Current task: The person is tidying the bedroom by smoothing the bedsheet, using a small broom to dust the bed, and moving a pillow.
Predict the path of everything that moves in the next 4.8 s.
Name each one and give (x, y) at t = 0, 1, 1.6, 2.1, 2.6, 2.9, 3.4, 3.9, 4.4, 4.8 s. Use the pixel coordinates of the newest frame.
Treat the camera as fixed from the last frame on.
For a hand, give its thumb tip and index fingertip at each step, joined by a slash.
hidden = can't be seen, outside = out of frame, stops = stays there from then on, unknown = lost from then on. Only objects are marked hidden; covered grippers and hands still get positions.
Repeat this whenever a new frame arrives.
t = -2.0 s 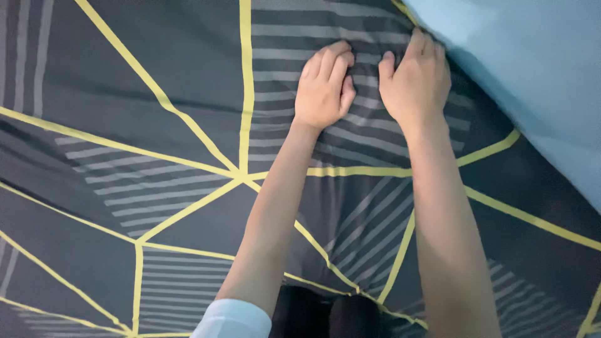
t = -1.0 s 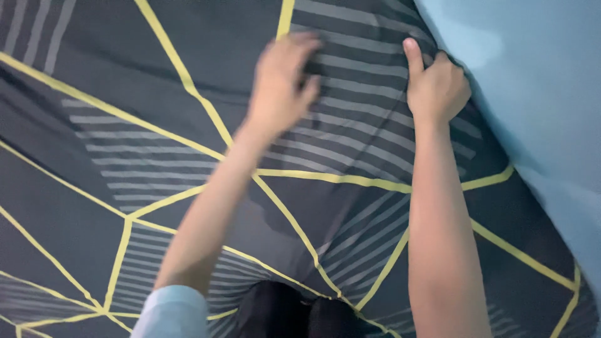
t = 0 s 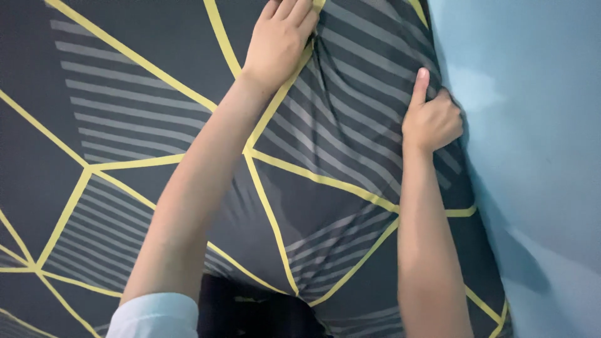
dark gray bedsheet with yellow geometric lines: (244, 174) (183, 88) (188, 91) (187, 86) (186, 80) (187, 86) (188, 85) (175, 69) (178, 72) (175, 63)
left hand: (305, 31)/(310, 15) (305, 29)/(309, 9) (305, 31)/(310, 13) (306, 29)/(312, 10) (307, 31)/(312, 12) (308, 33)/(314, 12) (321, 47)/(312, 11) (313, 40)/(312, 7) stops
right hand: (425, 69)/(435, 95) (436, 32)/(438, 14) (429, 27)/(428, 21) (423, 14)/(425, 23) (403, 6)/outside (409, 4)/outside outside outside outside outside

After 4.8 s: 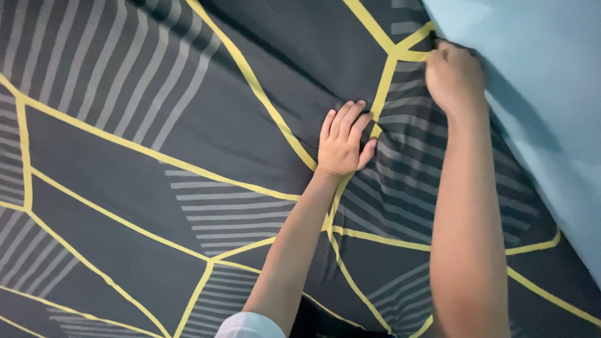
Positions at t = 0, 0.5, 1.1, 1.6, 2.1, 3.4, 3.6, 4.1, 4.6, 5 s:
dark gray bedsheet with yellow geometric lines: (268, 178) (264, 164) (261, 175) (270, 198) (270, 201) (229, 167) (230, 164) (226, 158) (219, 158) (219, 164)
left hand: (374, 137)/(369, 112) (375, 140)/(372, 112) (372, 139)/(366, 123) (362, 99)/(364, 82) (377, 78)/(382, 57) (307, 93)/(300, 70) stops
right hand: (439, 51)/(437, 47) (409, 40)/(425, 55) (417, 50)/(430, 33) (410, 47)/(421, 20) (412, 47)/(419, 21) (405, 32)/(408, 11) (402, 33)/(404, 12) (405, 33)/(408, 21) (393, 27)/outside outside

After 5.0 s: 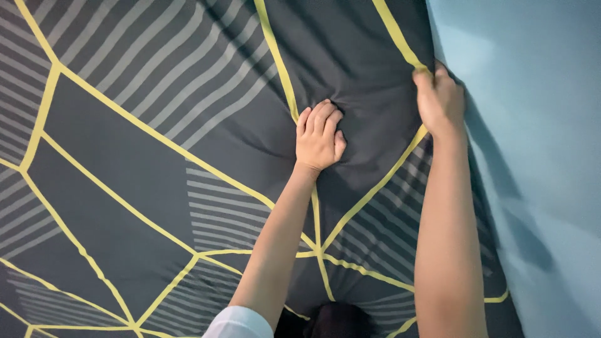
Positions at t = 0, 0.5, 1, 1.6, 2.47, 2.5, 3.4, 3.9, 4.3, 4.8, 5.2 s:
dark gray bedsheet with yellow geometric lines: (239, 174) (242, 197) (248, 206) (239, 186) (300, 101) (300, 99) (301, 95) (300, 98) (291, 90) (291, 81) (286, 79)
left hand: (340, 132)/(339, 111) (324, 95)/(305, 63) (354, 60)/(360, 37) (379, 60)/(376, 34) (403, 11)/outside (404, 11)/outside (398, 15)/outside (398, 20)/outside (396, 22)/outside (396, 29)/outside (393, 34)/outside
right hand: (418, 69)/(429, 56) (402, 64)/(430, 80) (405, 58)/(430, 73) (413, 42)/(433, 60) outside outside outside outside outside outside outside

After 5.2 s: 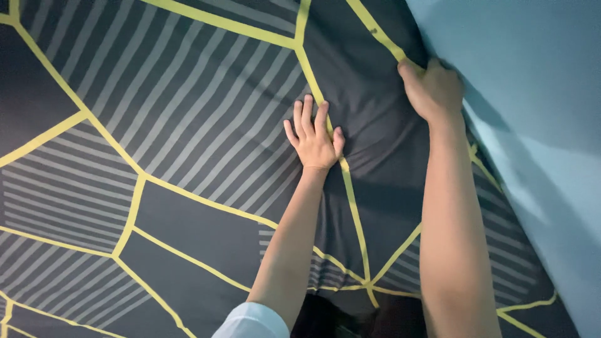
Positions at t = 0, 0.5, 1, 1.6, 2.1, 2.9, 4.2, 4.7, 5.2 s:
dark gray bedsheet with yellow geometric lines: (254, 178) (242, 178) (249, 194) (261, 191) (257, 182) (238, 160) (232, 169) stops
left hand: (337, 127)/(323, 104) (340, 120)/(326, 97) (356, 30)/outside outside (242, 41)/(207, 26) (249, 52)/(220, 24) (257, 55)/(227, 28) stops
right hand: (403, 62)/(428, 68) (383, 56)/(428, 57) (377, 54)/(411, 69) (375, 51)/(411, 70) (388, 53)/(416, 70) (418, 20)/(416, 7) (424, 31)/(424, 17) (420, 33)/(432, 5) (417, 34)/(434, 15)

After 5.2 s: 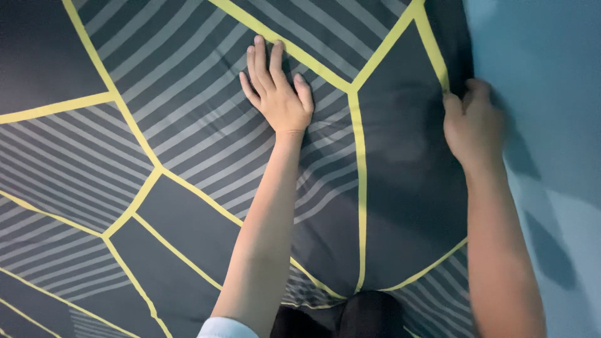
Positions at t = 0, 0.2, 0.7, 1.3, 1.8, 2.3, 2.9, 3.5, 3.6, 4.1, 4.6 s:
dark gray bedsheet with yellow geometric lines: (244, 174) (245, 177) (241, 172) (247, 182) (254, 191) (258, 192) (257, 183) (190, 165) (176, 167) (67, 196) (24, 194)
left hand: (296, 76)/(276, 43) (297, 76)/(276, 44) (295, 79)/(275, 47) (295, 73)/(275, 41) (308, 57)/(288, 23) (327, 58)/(327, 57) (350, 46)/(353, 25) (327, 87)/(328, 66) (282, 94)/(281, 70) (94, 109)/(72, 84) (90, 112)/(68, 88)
right hand: (453, 95)/(472, 81) (442, 88)/(454, 92) (418, 95)/(465, 72) (425, 63)/(454, 65) (417, 65)/(460, 35) (415, 60)/(457, 33) (428, 56)/(456, 34) (407, 86)/(431, 87) (391, 101)/(415, 104) (302, 170)/(321, 170) (220, 138)/(208, 106)

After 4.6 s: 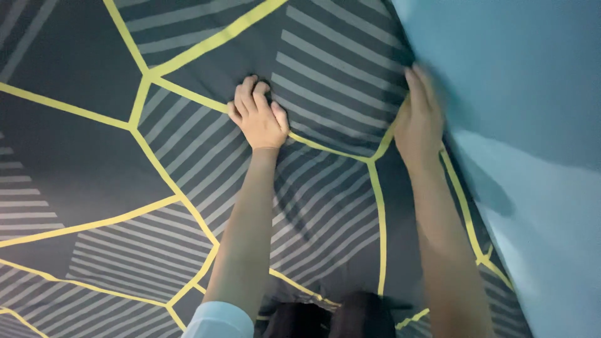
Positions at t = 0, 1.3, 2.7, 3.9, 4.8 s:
dark gray bedsheet with yellow geometric lines: (235, 178) (215, 176) (203, 172) (193, 160) (184, 127)
left hand: (276, 103)/(265, 84) (277, 107)/(267, 90) (282, 105)/(271, 88) (206, 31)/(199, 11) outside
right hand: (411, 99)/(411, 72) (405, 24)/(404, 29) (375, 33)/(398, 7) outside outside

